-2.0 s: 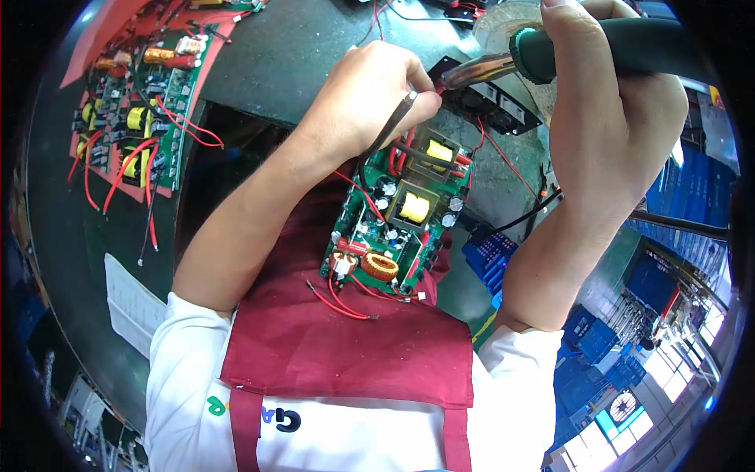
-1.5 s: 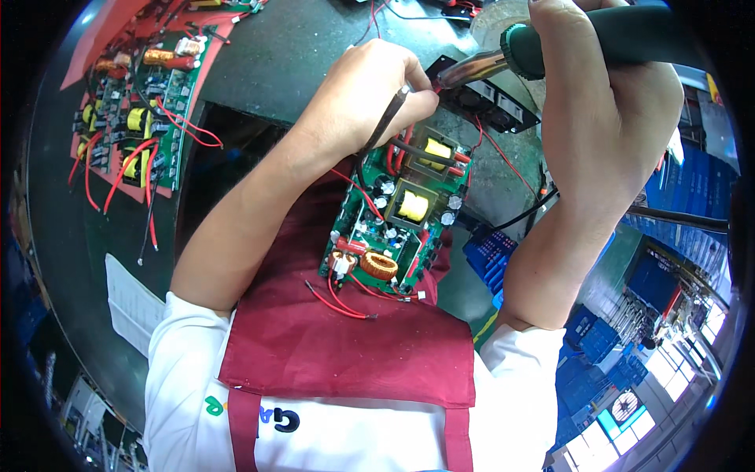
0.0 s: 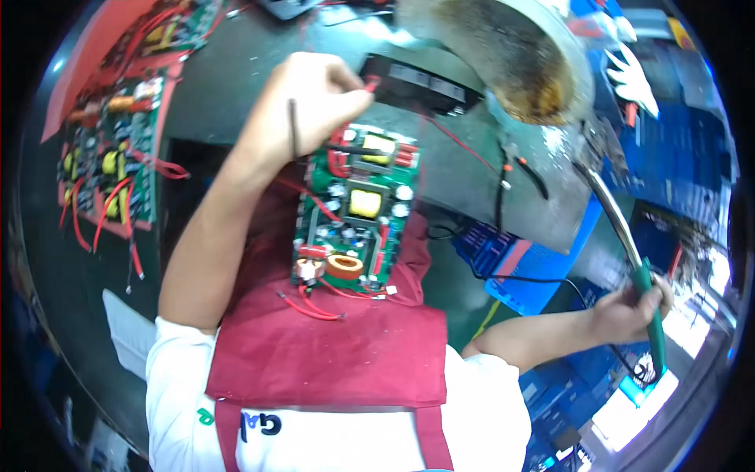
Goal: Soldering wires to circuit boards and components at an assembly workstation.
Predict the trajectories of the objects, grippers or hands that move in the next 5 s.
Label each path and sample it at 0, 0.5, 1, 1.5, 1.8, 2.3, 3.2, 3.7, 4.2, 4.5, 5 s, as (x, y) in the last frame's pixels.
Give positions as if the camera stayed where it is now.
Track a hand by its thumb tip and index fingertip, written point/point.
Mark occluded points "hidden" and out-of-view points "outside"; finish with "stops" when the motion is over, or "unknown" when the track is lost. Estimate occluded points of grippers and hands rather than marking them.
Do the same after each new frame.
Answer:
green-handled soldering iron: (639, 271) (612, 210) (613, 223) (613, 237) (587, 235) (575, 215) stops
green circuit board with wires: (356, 208) (354, 206) (355, 206) (355, 207) (355, 207) (357, 207) (357, 208) (355, 211) (58, 338) (38, 280) (61, 340)
black dual-fan panel: (421, 87) (421, 87) (421, 87) (421, 87) (421, 87) (421, 87) (421, 86) (435, 96) hidden hidden hidden
left hand: (368, 97)/(353, 91) (354, 95)/(344, 94) (355, 94)/(346, 93) (356, 93)/(347, 93) (358, 94)/(348, 94) (361, 97)/(353, 97) (321, 94)/(327, 90) (347, 249)/(343, 199) (81, 348)/(68, 302) (49, 282)/(48, 271) (29, 259)/(29, 282)
right hand: (659, 292)/(659, 277) (611, 222)/(617, 212) (629, 238)/(614, 232) (628, 256)/(618, 248) (587, 268)/(583, 243) (580, 255)/(574, 219) (434, 106)/(458, 76) (459, 123)/(475, 102) (350, 149)/(343, 113) (269, 107)/(257, 63) (190, 39)/outside

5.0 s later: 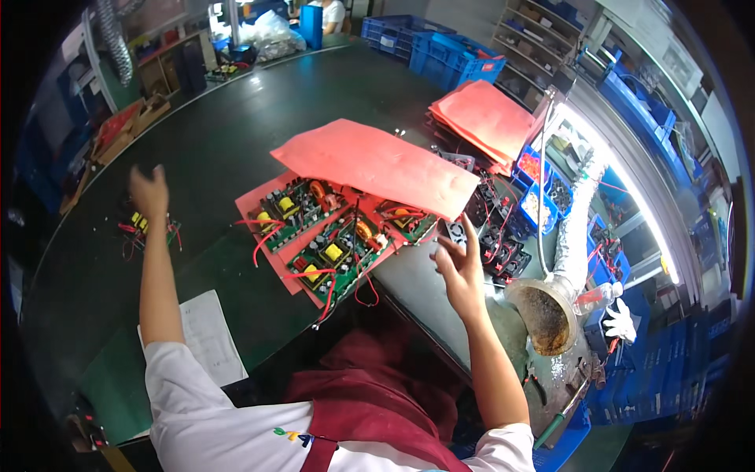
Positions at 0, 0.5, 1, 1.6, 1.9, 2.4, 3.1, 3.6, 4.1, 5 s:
pink foam sheet: (377, 165) (403, 162) (425, 93) (494, 114) (500, 141) (500, 141) hidden hidden hidden hidden
black dual-fan panel: (454, 232) (454, 232) (454, 232) (454, 232) (454, 232) (459, 242) (494, 334) (481, 369) (501, 330) (495, 331)
left hand: (159, 166)/(138, 168) (317, 141)/(305, 145) (343, 102)/(345, 102) (468, 122)/(464, 130) (478, 145)/(463, 150) (446, 243)/(472, 238) (498, 350)/(489, 352) (476, 380)/(483, 371) (486, 332)/(501, 321) (470, 327)/(493, 312)
right hand: (441, 251)/(464, 217) (474, 218)/(465, 202) (474, 296)/(496, 269) (475, 362)/(497, 350) (475, 363)/(500, 351) (480, 363)/(501, 350) (461, 362)/(468, 330) (471, 397)/(460, 410) (481, 395)/(466, 403) (536, 445)/(529, 439)

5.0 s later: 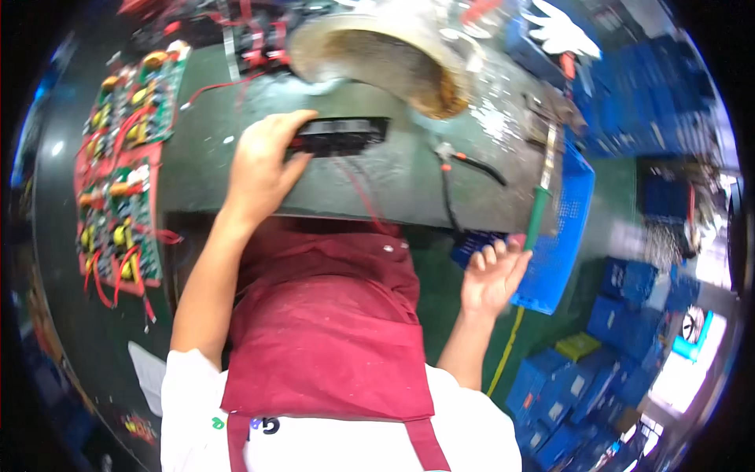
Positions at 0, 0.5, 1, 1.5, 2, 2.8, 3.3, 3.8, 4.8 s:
green-handled soldering iron: (543, 192) (543, 192) (544, 196) (562, 230) (556, 252) (263, 238) (248, 222) stops
black dual-fan panel: (336, 136) (340, 125) (345, 123) (343, 123) stops
silver solder wire: (231, 53) (231, 53) (231, 53) (231, 53) (231, 53) (222, 129) (224, 126) (222, 127) (210, 134)
left hand: (303, 154)/(311, 115) (304, 145)/(314, 100) (306, 146)/(314, 107) (303, 140)/(312, 103) (259, 107)/(251, 83) (284, 151)/(281, 145) (289, 151)/(285, 145) (289, 151)/(286, 145) (278, 149)/(275, 143)
right hand: (527, 253)/(512, 247) (545, 245)/(525, 242) (545, 245)/(536, 229) (560, 273)/(551, 258) (571, 277)/(561, 252) (349, 261)/(372, 244) (336, 241)/(347, 229) (335, 238)/(343, 228) (329, 242)/(345, 227)

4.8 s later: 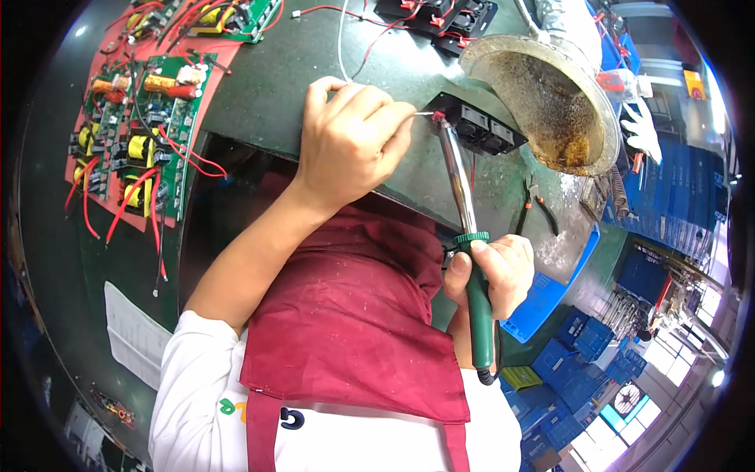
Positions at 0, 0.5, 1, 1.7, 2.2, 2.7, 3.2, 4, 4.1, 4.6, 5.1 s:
green-handled soldering iron: (472, 240) (478, 254) (475, 239) (497, 266) (517, 207) (519, 218) (523, 246) (580, 309) (583, 295) (585, 260) (583, 264)
silver solder wire: (342, 66) (349, 66) (347, 64) (344, 61) outside outside stops
green circuit board with wires: (156, 139) (156, 139) (156, 139) (156, 139) (156, 139) (156, 139) (160, 136) (111, 69) (116, 62) (114, 100) (176, 143)
left hand: (406, 122)/(409, 115) (411, 131)/(405, 130) unknown
right hand: (453, 251)/(478, 245) (463, 264)/(482, 257) (455, 256)/(478, 245) (480, 292)/(514, 269) (485, 203)/(493, 197) (486, 214)/(495, 206) (492, 242)/(504, 231) (567, 326)/(571, 300) (571, 315)/(576, 287) (571, 291)/(579, 256) (584, 280)/(583, 246)

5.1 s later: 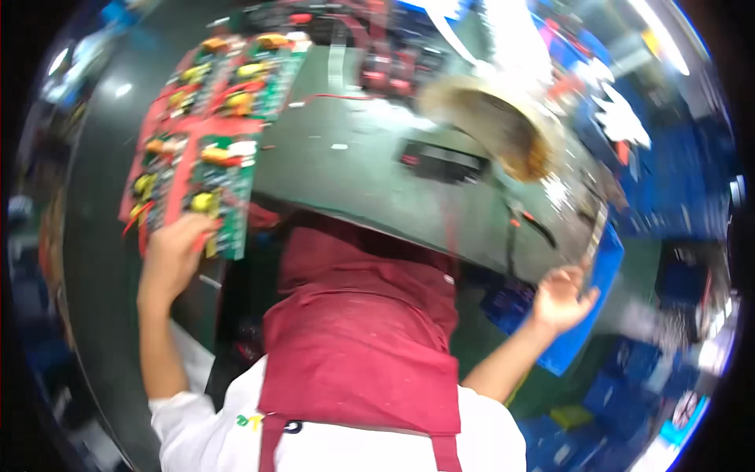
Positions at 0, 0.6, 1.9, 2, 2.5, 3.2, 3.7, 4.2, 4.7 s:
green circuit board with wires: (221, 195) (171, 133) (210, 243) (205, 246) (212, 238) (203, 241) (203, 239) (202, 239) (178, 292)
green circuit board with wires: (153, 179) (153, 179) (159, 185) (161, 186) (153, 191) (145, 199) (158, 181) (154, 191) (159, 178)
left hand: (203, 235)/(206, 227) (102, 137)/(108, 131) (195, 292)/(184, 284) (192, 293)/(167, 289) (191, 284)/(189, 293) (174, 271)/(171, 280) (180, 273)/(174, 277) (181, 270)/(171, 275) (132, 375)/(97, 338)
right hand: (596, 288)/(587, 253) (308, 255)/(291, 219) (172, 200)/(190, 184) (174, 196)/(189, 184) (149, 154)/(171, 150) (151, 191)/(147, 195) (168, 224)/(160, 219) (148, 147)/(158, 151) (132, 269)/(128, 235)

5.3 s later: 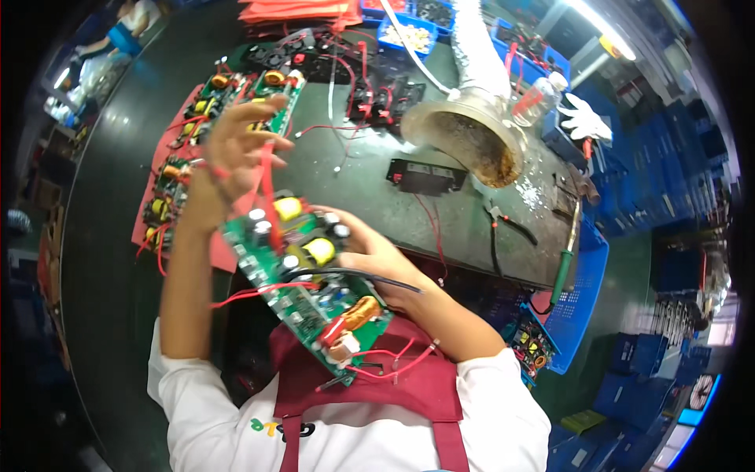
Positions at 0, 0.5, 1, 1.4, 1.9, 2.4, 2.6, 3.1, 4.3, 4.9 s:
green circuit board with wires: (309, 283) (358, 258) (345, 260) (364, 264) (366, 261) (369, 262) (366, 262) (364, 261) (374, 265) (378, 260)
left hand: (257, 152)/(272, 118) (308, 196)/(321, 194) (303, 178)/(302, 170) (309, 182)/(302, 157) (347, 204)/(345, 192) (367, 198)/(368, 193) (371, 199)/(372, 191) (356, 190)/(358, 187) (377, 208)/(380, 202) (384, 200)/(386, 202)
right hand: (336, 264)/(313, 212) (362, 266)/(395, 218) (364, 269)/(398, 225) (369, 273)/(395, 229) (392, 275)/(404, 231) (414, 241)/(415, 220) (399, 228)/(400, 210) (384, 208)/(381, 191) (401, 247)/(407, 244) (564, 305)/(547, 296)

